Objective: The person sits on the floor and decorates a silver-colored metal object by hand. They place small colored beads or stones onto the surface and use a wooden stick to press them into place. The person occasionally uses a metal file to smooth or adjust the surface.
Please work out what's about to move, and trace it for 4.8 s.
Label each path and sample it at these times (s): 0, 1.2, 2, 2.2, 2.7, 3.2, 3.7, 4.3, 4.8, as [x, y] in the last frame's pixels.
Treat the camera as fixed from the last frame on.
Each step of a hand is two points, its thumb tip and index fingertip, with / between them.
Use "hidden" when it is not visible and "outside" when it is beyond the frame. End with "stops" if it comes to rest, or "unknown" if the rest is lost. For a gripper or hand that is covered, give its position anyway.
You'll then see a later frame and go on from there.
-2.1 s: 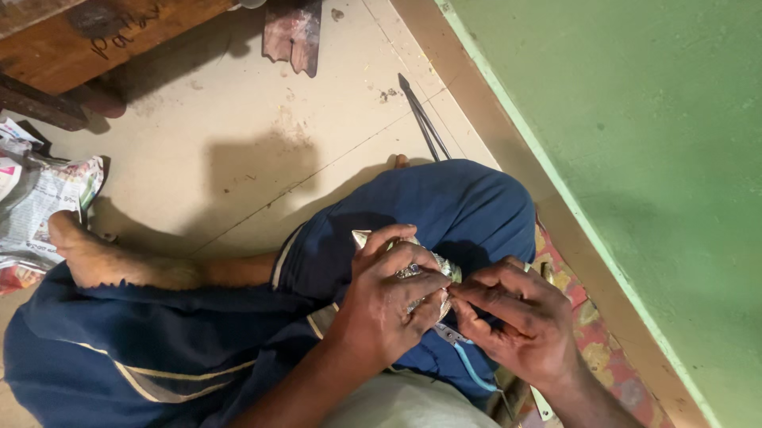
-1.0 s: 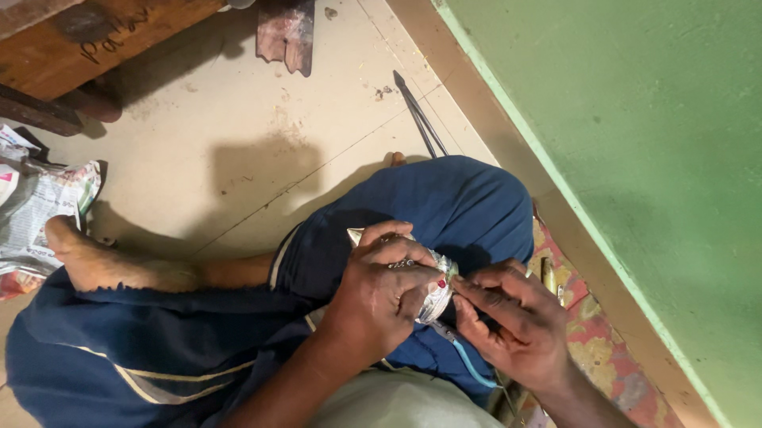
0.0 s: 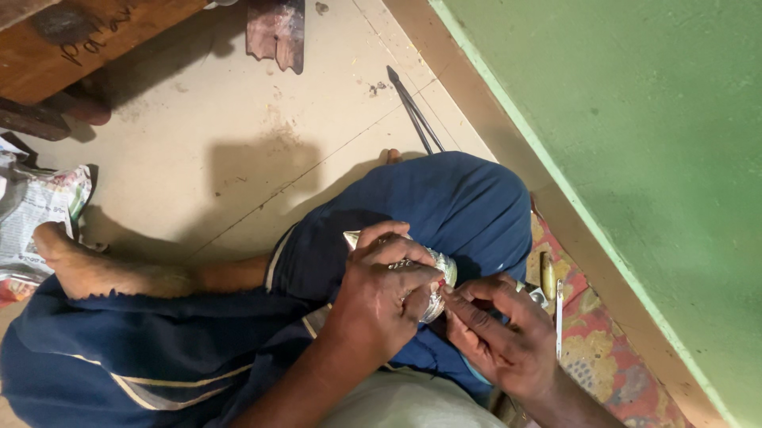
short wooden stick: [548, 275] [548, 275] [493, 295] [485, 299] [498, 292] [474, 297] [472, 315] [513, 299] [520, 292]
left hand: [422, 288]/[438, 274] [406, 284]/[414, 273] [420, 287]/[420, 277] [419, 287]/[423, 277] [417, 288]/[424, 278] [417, 289]/[426, 278] [417, 286]/[428, 275] [420, 286]/[423, 274] [416, 289]/[420, 279]
right hand: [451, 307]/[446, 290] [536, 321]/[552, 316] [489, 308]/[535, 286] [480, 309]/[523, 290] [491, 303]/[535, 280] [470, 311]/[503, 296] [467, 314]/[494, 304] [508, 310]/[559, 279] [511, 303]/[565, 269]

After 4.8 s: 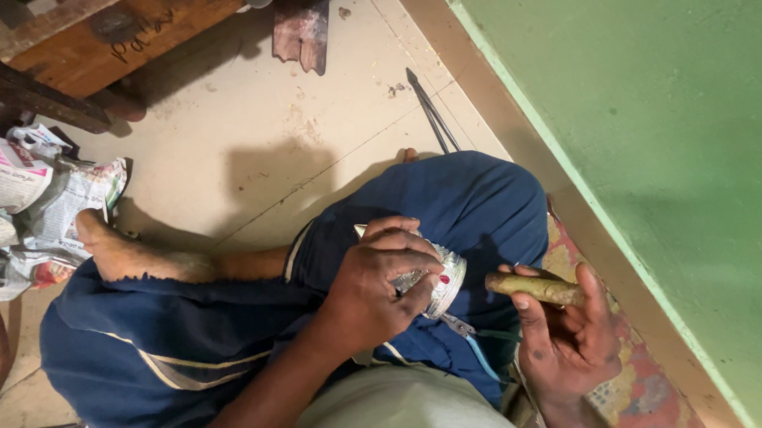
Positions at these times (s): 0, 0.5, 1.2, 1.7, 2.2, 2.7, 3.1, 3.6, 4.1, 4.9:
embossed silver cone-shaped ornament: [420, 271] [420, 272] [421, 270] [420, 271] [407, 266] [406, 267] [411, 269] [416, 265] stops
short wooden stick: [535, 288] [532, 292] [495, 273] [482, 258] [611, 220] [534, 336] hidden hidden hidden hidden
small dark metal file: hidden hidden hidden hidden hidden hidden hidden [492, 265] [454, 275] [460, 274]
left hand: [430, 283]/[435, 272] [435, 279]/[436, 272] [432, 280]/[439, 269] [436, 284]/[443, 268] [442, 314]/[414, 260] [429, 314]/[409, 264] [430, 318]/[414, 264] [443, 316]/[428, 275] [447, 315]/[434, 275] [448, 319]/[438, 274]
right hand: [525, 300]/[581, 265] [520, 301]/[573, 269] [469, 294]/[466, 274] [458, 283]/[458, 274] [596, 258]/[584, 244] [529, 359]/[531, 336] [551, 325]/[556, 306] [500, 273]/[492, 250] [468, 282]/[459, 266] [476, 280]/[466, 265]

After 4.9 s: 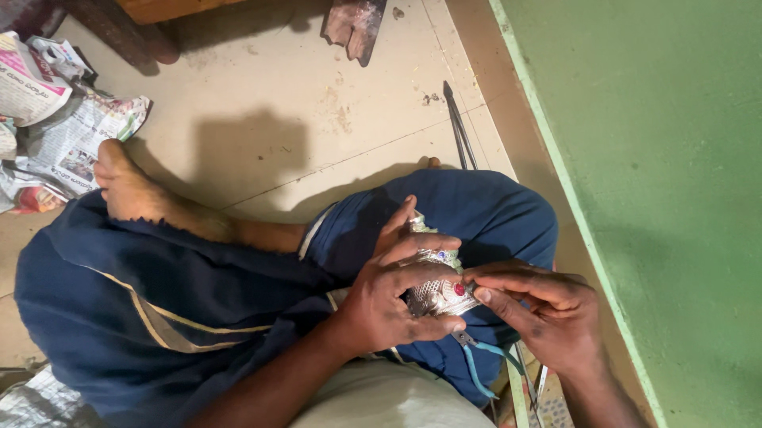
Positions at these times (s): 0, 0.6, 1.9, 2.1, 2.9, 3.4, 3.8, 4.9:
embossed silver cone-shaped ornament: [437, 273] [437, 275] [437, 275] [436, 276] [438, 276] [435, 282] [436, 289] [437, 296]
small dark metal file: [470, 287] [469, 288] hidden hidden hidden hidden hidden [457, 338]
left hand: [455, 327]/[454, 282] [456, 328]/[451, 283] [458, 329]/[454, 283] [457, 328]/[452, 288] [460, 331]/[453, 295] [446, 343]/[440, 295] [442, 358]/[447, 312] [454, 362]/[454, 328]
right hand: [485, 295]/[479, 279] [482, 297]/[478, 283] [477, 351]/[466, 311] [478, 351]/[468, 313] [565, 321]/[571, 296] [483, 361]/[477, 346] [457, 373]/[449, 343] [449, 349]/[466, 330]

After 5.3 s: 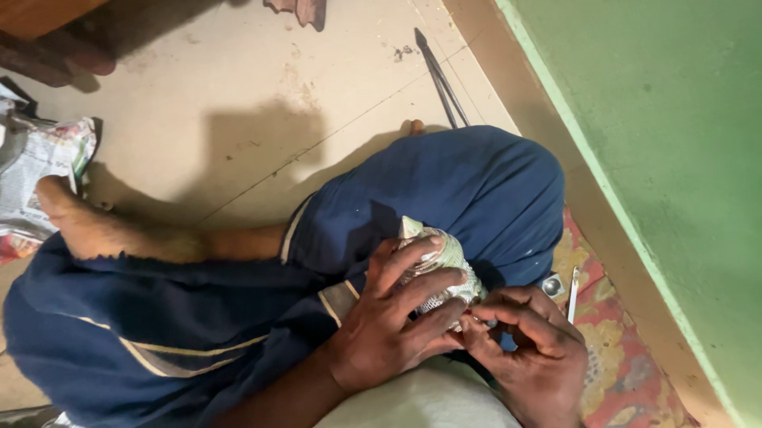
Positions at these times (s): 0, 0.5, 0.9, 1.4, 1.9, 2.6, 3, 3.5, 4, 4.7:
embossed silver cone-shaped ornament: [438, 276] [440, 267] [447, 256] [451, 256] [440, 254] [444, 253] stops
short wooden stick: hidden hidden hidden hidden hidden [584, 300] [550, 281] [568, 296] [593, 293] [546, 277]
left hand: [465, 344]/[461, 306] [478, 329]/[469, 278] [499, 304]/[479, 258] [501, 294]/[479, 252] [491, 293]/[468, 252] [493, 294]/[474, 253] [490, 292]/[478, 253] [493, 296]/[481, 259] [494, 299]/[475, 259] [488, 297]/[475, 254]
right hand: [466, 327]/[477, 304] [480, 314]/[486, 289] [530, 318]/[535, 310] [517, 344]/[516, 317] [567, 318]/[575, 306] [574, 307]/[601, 279] [534, 291]/[615, 251] [534, 290]/[619, 270] [577, 300]/[670, 273] [538, 285]/[627, 253]

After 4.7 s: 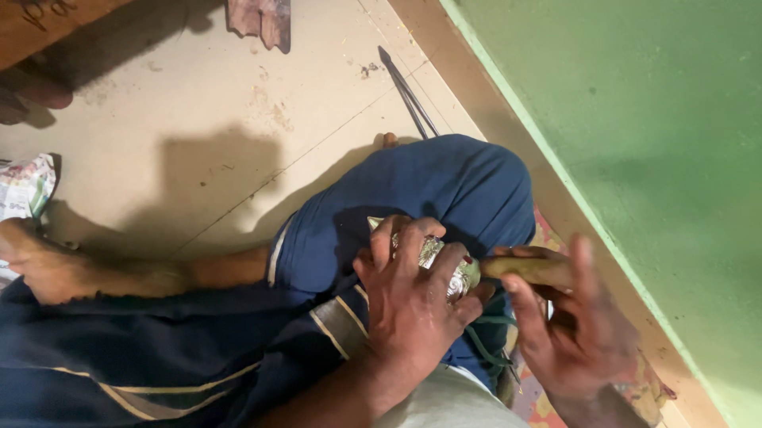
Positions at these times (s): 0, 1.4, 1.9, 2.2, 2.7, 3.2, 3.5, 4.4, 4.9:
embossed silver cone-shaped ornament: [433, 260] [428, 265] [429, 262] [428, 264] [427, 264] [421, 269] [413, 276] [412, 275] [403, 279]
short wooden stick: hidden hidden hidden hidden hidden [587, 269] [553, 271] [469, 252] [556, 248]
left hand: [476, 295]/[460, 256] [468, 298]/[451, 258] [472, 295]/[451, 258] [467, 297]/[450, 261] [470, 296]/[447, 259] [474, 304]/[441, 265] [448, 328]/[428, 286] [445, 330]/[426, 287] [431, 337]/[417, 295]
right hand: [521, 279]/[598, 239] [500, 285]/[565, 245] [538, 297]/[620, 272] [531, 295]/[603, 264] [486, 280]/[508, 239] [589, 284]/[659, 261] [549, 294]/[607, 250] [480, 295]/[474, 265] [538, 260]/[540, 238]

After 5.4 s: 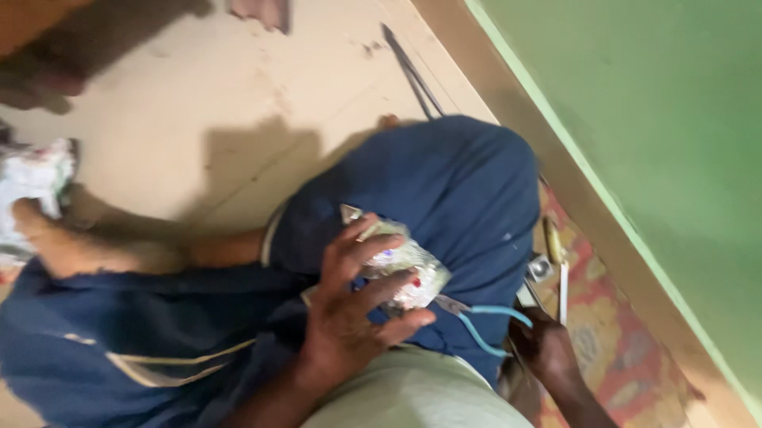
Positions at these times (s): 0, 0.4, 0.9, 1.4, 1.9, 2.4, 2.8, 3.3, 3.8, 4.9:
small dark metal file: hidden [513, 273] [428, 276] [441, 275] [434, 273] [433, 272] [436, 271] [442, 285] hidden hidden
left hand: [427, 318]/[411, 277] [430, 318]/[410, 275] [430, 318]/[412, 275] [430, 321]/[409, 272] [423, 305]/[413, 276] [421, 297]/[414, 277] [421, 289]/[415, 274] [417, 299]/[417, 280] [414, 312]/[424, 285] [420, 313]/[429, 281]
right hand: [516, 327]/[515, 313] [520, 287]/[521, 261] [444, 284]/[437, 266] [455, 279]/[445, 261] [450, 278]/[441, 263] [450, 280]/[441, 263] [455, 276]/[446, 260] [453, 304]/[452, 281] [442, 303]/[441, 281] [448, 302]/[447, 281]

